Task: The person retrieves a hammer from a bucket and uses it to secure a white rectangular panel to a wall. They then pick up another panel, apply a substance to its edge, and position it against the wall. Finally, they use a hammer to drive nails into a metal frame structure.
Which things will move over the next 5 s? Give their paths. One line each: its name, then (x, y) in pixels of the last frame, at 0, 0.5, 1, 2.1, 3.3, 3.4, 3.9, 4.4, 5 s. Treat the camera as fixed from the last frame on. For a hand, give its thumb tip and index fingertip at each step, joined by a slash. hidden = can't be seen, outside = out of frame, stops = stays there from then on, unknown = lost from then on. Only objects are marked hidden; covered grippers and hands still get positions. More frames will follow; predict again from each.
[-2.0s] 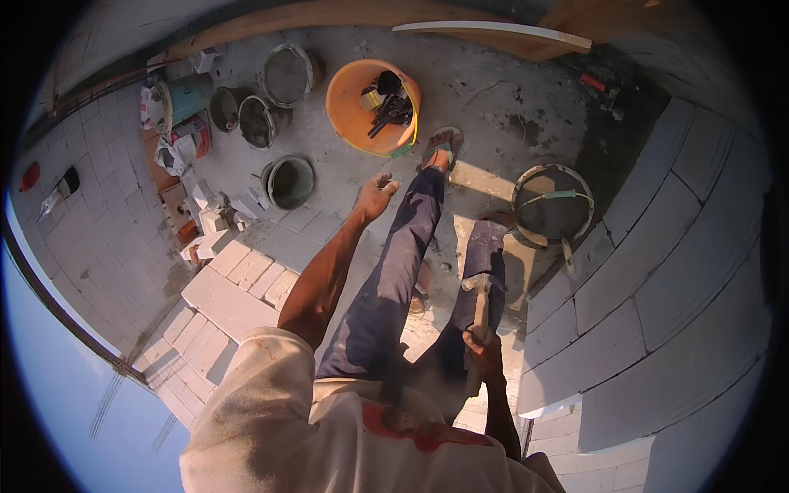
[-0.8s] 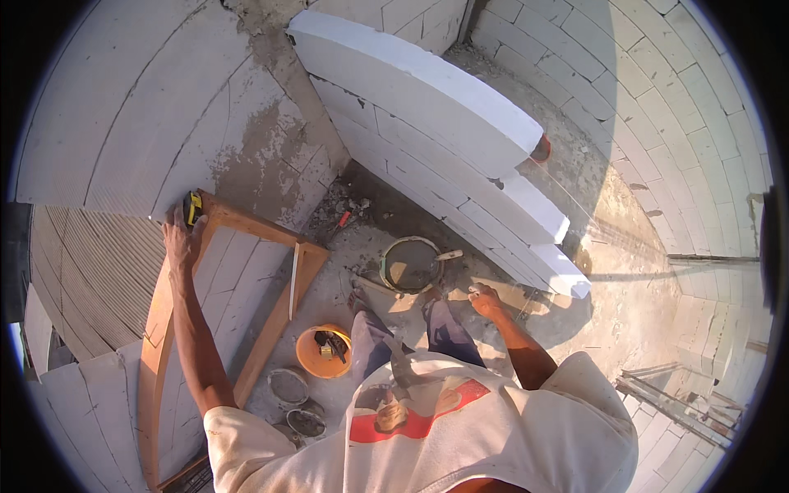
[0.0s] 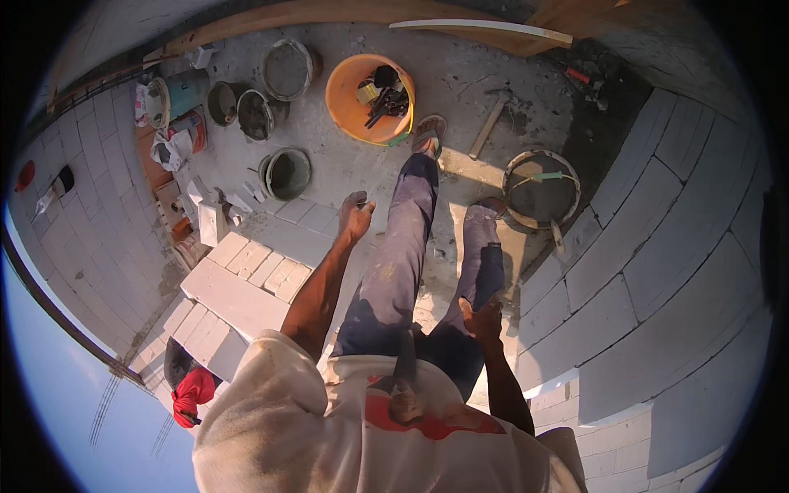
dark metal hand tool: (380, 112) (380, 112) hidden hidden (380, 103) (381, 104) (390, 95) (385, 98) (379, 101)
left hand: (372, 204)/(362, 194) (379, 108)/(378, 104) (391, 106)/(394, 101) (387, 102)/(386, 101) (373, 103)/(372, 111) (373, 104)/(373, 111) (378, 100)/(373, 100) (394, 108)/(403, 105) (386, 108)/(387, 104)
right hand: (463, 302)/(501, 289) (448, 310)/(485, 290) (443, 308)/(481, 293) (433, 308)/(469, 291) (434, 312)/(469, 294) (432, 310)/(468, 292) (430, 307)/(469, 298) (430, 305)/(469, 295) (440, 290)/(469, 272)

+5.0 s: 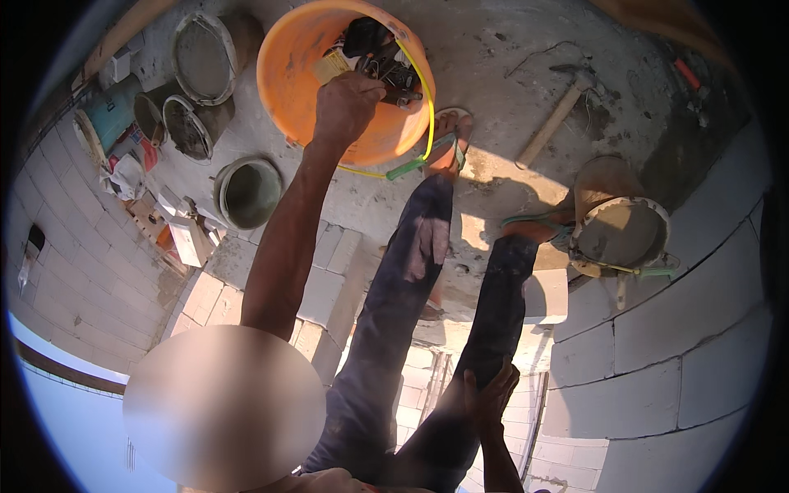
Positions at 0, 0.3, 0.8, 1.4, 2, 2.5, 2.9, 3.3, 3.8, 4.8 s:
claw hammer with wooden handle: (552, 121) (552, 121) (565, 139) (636, 455) hidden hidden hidden hidden hidden hidden
left hand: (379, 94)/(381, 85) (363, 226)/(364, 218) (351, 326)/(351, 319) (593, 486)/(632, 477) unknown
right hand: (470, 372)/(509, 351) (514, 192)/(532, 179) (552, 157)/(554, 164) (589, 483)/(598, 452) unknown

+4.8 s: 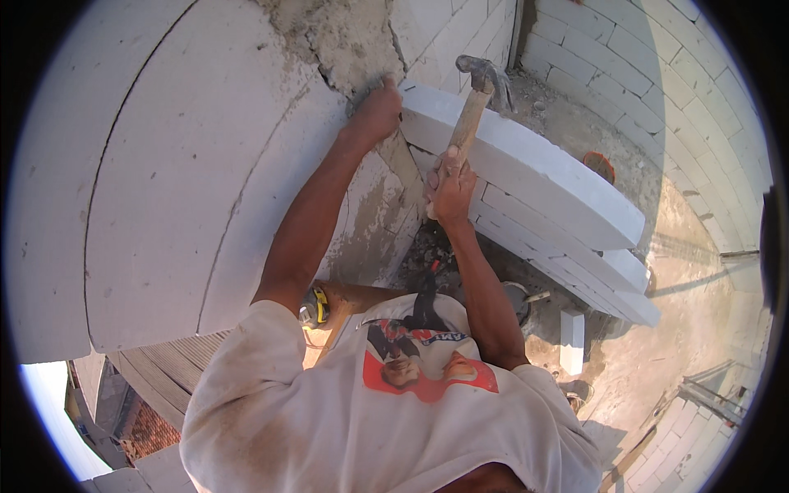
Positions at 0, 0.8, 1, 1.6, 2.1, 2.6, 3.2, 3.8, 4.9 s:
claw hammer with wooden handle: (466, 127) (502, 123) (439, 133) (516, 123) (459, 127) (444, 122) (445, 96) (510, 272) (505, 392)
left hand: (387, 113)/(386, 83) (384, 113)/(387, 90) (380, 123)/(386, 96) (378, 114)/(378, 83) (374, 114)/(375, 84) (371, 105)/(371, 76) (369, 108)/(370, 74) (480, 124)/(484, 108) (463, 374)/(449, 342)
right hand: (454, 147)/(439, 165) (468, 133)/(447, 155) (442, 149)/(436, 178) (469, 138)/(445, 156) (455, 141)/(443, 164) (438, 125)/(452, 153) (433, 120)/(448, 153) (494, 298)/(503, 297) (515, 395)/(517, 399)

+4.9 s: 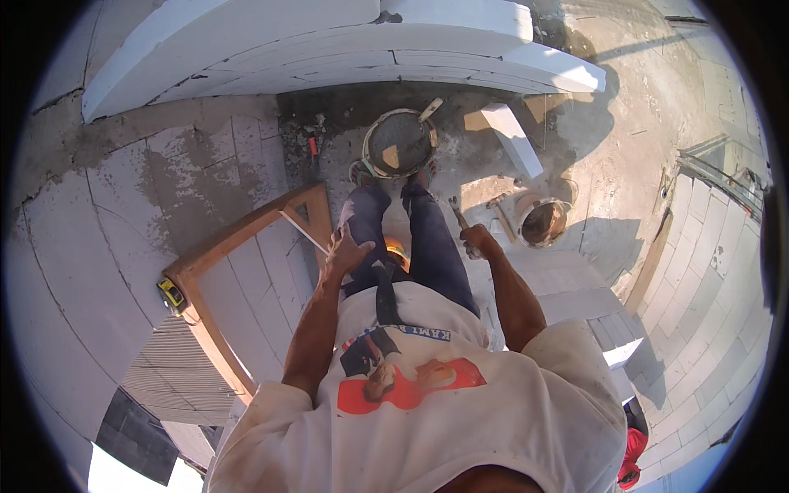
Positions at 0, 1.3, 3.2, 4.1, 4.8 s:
claw hammer with wooden handle: (464, 227) (504, 215) stops
metal trowel with wooden handle: (424, 116) (411, 142) (605, 72) (524, 79) (424, 132)
left hand: (371, 246)/(339, 220) (409, 260)/(391, 255) (417, 243)/(397, 235) (417, 244)/(398, 236) (418, 252)/(400, 248)
right hand: (460, 235)/(466, 238) (448, 168)/(451, 158) (609, 104)/(610, 102) (504, 108)/(502, 113) (428, 153)/(431, 153)

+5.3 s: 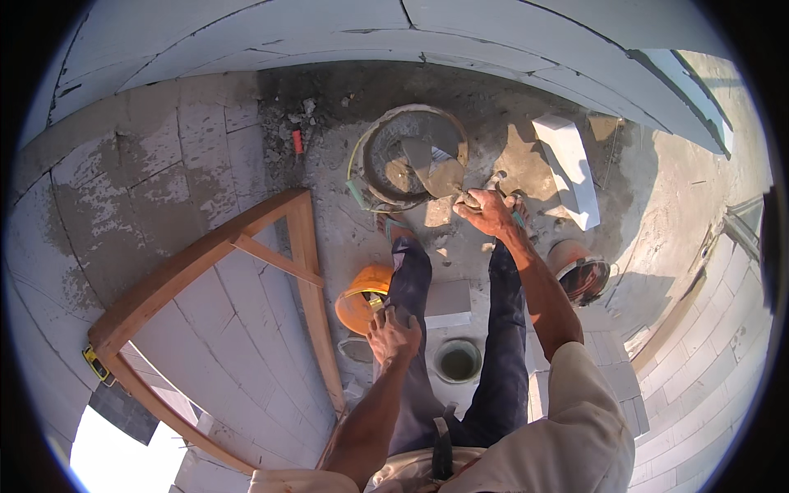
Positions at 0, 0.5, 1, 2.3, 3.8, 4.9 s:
metal trowel with wooden handle: (441, 176) (629, 112) (658, 52) (441, 173) (460, 168) (464, 179)
right hand: (458, 209)/(465, 202) (601, 200)/(604, 181) (628, 153)/(650, 139) (458, 204)/(467, 193) (455, 198)/(468, 188) (564, 202)/(579, 185)

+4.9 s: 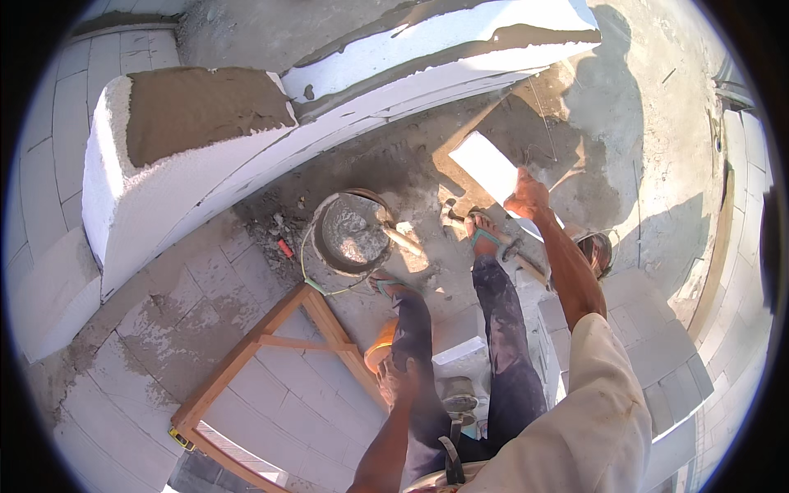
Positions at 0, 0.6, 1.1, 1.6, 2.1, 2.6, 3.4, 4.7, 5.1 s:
white rectangular concrete block: (503, 181) (567, 316) (433, 362) (476, 410) (562, 22) (431, 9) (417, 9) (416, 4) outside
left hand: (412, 360)/(389, 352) (445, 365)/(429, 330) (312, 326)/(439, 305) (388, 345)/(420, 337) (441, 375)/(445, 370) (540, 372)/(543, 364) (509, 392)/(514, 379) (440, 361)/(447, 352) (431, 352)/(429, 337)
right hand: (510, 202)/(521, 175) (573, 351)/(615, 310) outside (519, 480)/(407, 481) (644, 90)/outside (502, 13)/outside (478, 22)/outside (485, 38)/outside (564, 326)/(564, 234)

